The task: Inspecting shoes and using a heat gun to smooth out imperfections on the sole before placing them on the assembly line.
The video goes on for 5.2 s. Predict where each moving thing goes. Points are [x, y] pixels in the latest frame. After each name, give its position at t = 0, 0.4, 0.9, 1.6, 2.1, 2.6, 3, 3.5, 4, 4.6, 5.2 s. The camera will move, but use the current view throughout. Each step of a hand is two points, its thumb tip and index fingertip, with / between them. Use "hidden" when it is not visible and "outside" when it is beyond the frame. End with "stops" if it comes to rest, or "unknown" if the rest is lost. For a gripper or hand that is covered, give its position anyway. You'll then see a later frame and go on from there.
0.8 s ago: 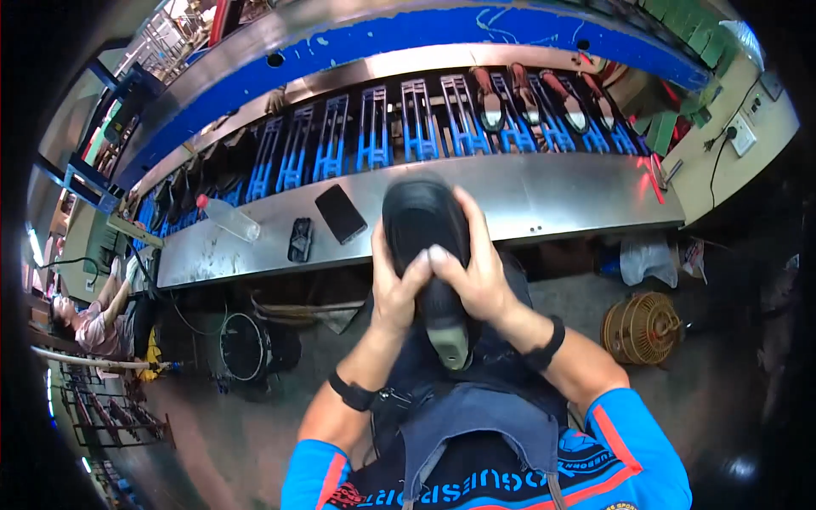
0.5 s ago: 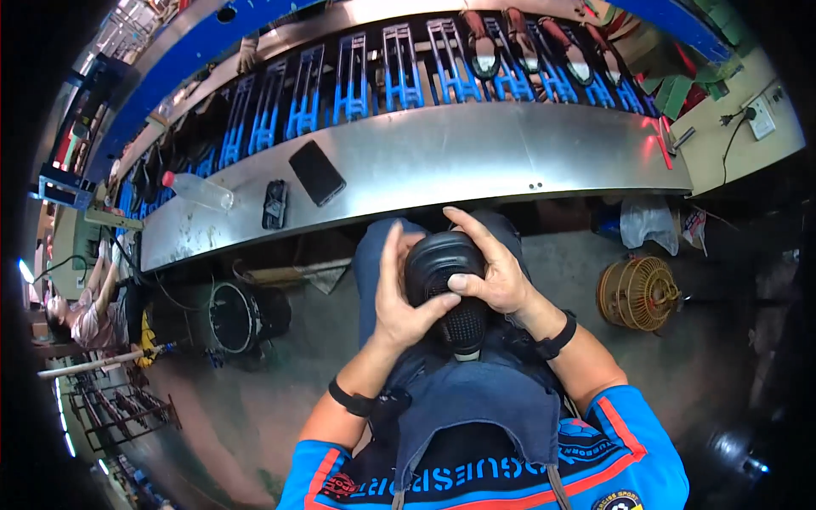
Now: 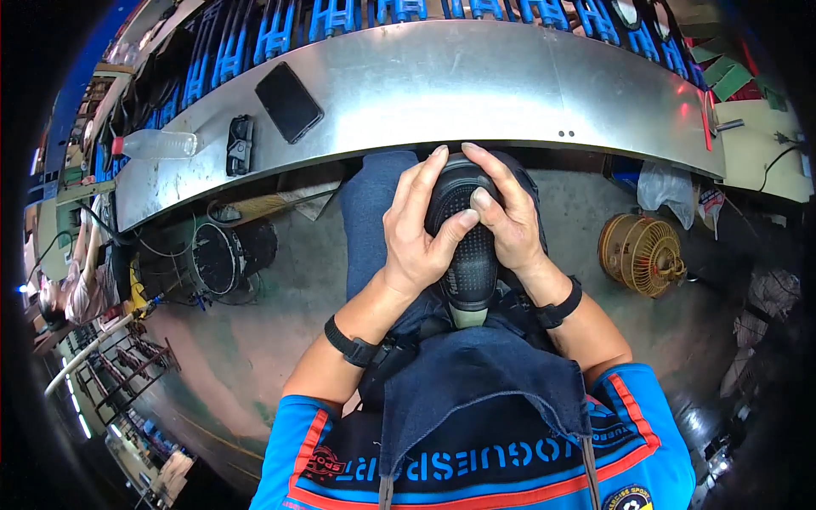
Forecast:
black shoe on green last: [465, 236] [428, 230] [529, 133] outside hidden hidden hidden hidden hidden hidden hidden
black shoe upper on green last: hidden hidden hidden [541, 20] [539, 53] [630, 184] [543, 292] [525, 271] [513, 308] [480, 418] [483, 414]
black rubber sole: hidden hidden hidden hidden hidden [398, 244] [367, 228] [386, 251] [402, 299] [421, 366] [434, 386]
left hand: [472, 215]/[439, 156] [355, 186]/[381, 170] [510, 195]/[479, 135] [393, 2]/outside unknown
right hand: [472, 197]/[468, 151] [526, 268]/[524, 211] [588, 107]/[552, 101] [576, 46]/[568, 33] [554, 123]/[586, 91] [632, 138]/[680, 79] [551, 250]/[548, 208] [565, 285]/[525, 238] [564, 323]/[489, 281] [545, 400]/[455, 326] [530, 384]/[465, 333]

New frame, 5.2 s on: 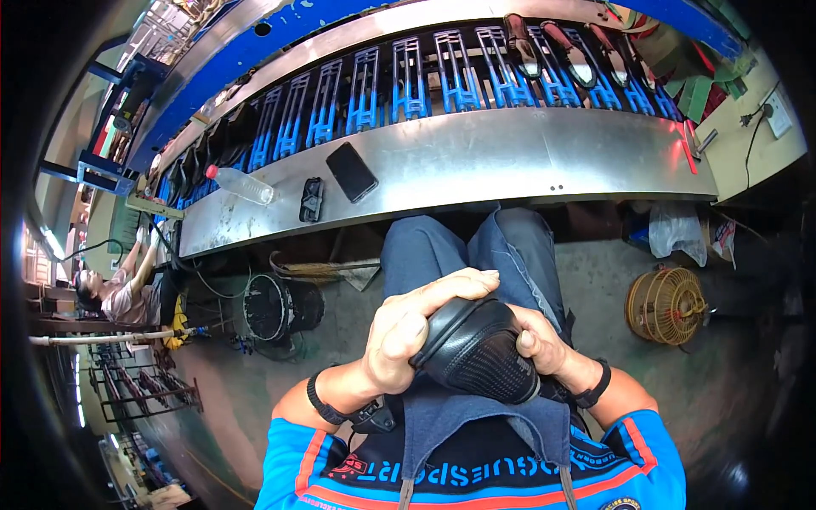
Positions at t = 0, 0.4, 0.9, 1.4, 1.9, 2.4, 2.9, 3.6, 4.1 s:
black shoe upper on green last: [482, 354] [496, 362] [509, 351] [550, 311] [550, 314] [401, 308] [437, 326] [458, 304] [469, 279]
black rubber sole: [444, 325] [465, 341] [478, 326] [502, 278] [508, 284] [428, 247] [454, 263] [477, 284] [464, 273]
left hand: [411, 328]/[481, 290] [456, 390]/[483, 317] [491, 366]/[488, 297] [524, 345]/[514, 242] [514, 327]/[509, 250] [364, 267]/[396, 231] [399, 298]/[453, 261] [426, 237]/[463, 239] [417, 206]/[447, 204]
right hand: [522, 339]/[477, 324] [535, 351]/[477, 329] [539, 332]/[482, 320] [565, 286]/[505, 265] [564, 277]/[515, 267] [470, 336]/[476, 307] [476, 292]/[446, 235] [512, 350]/[483, 309] [469, 197]/[463, 196]

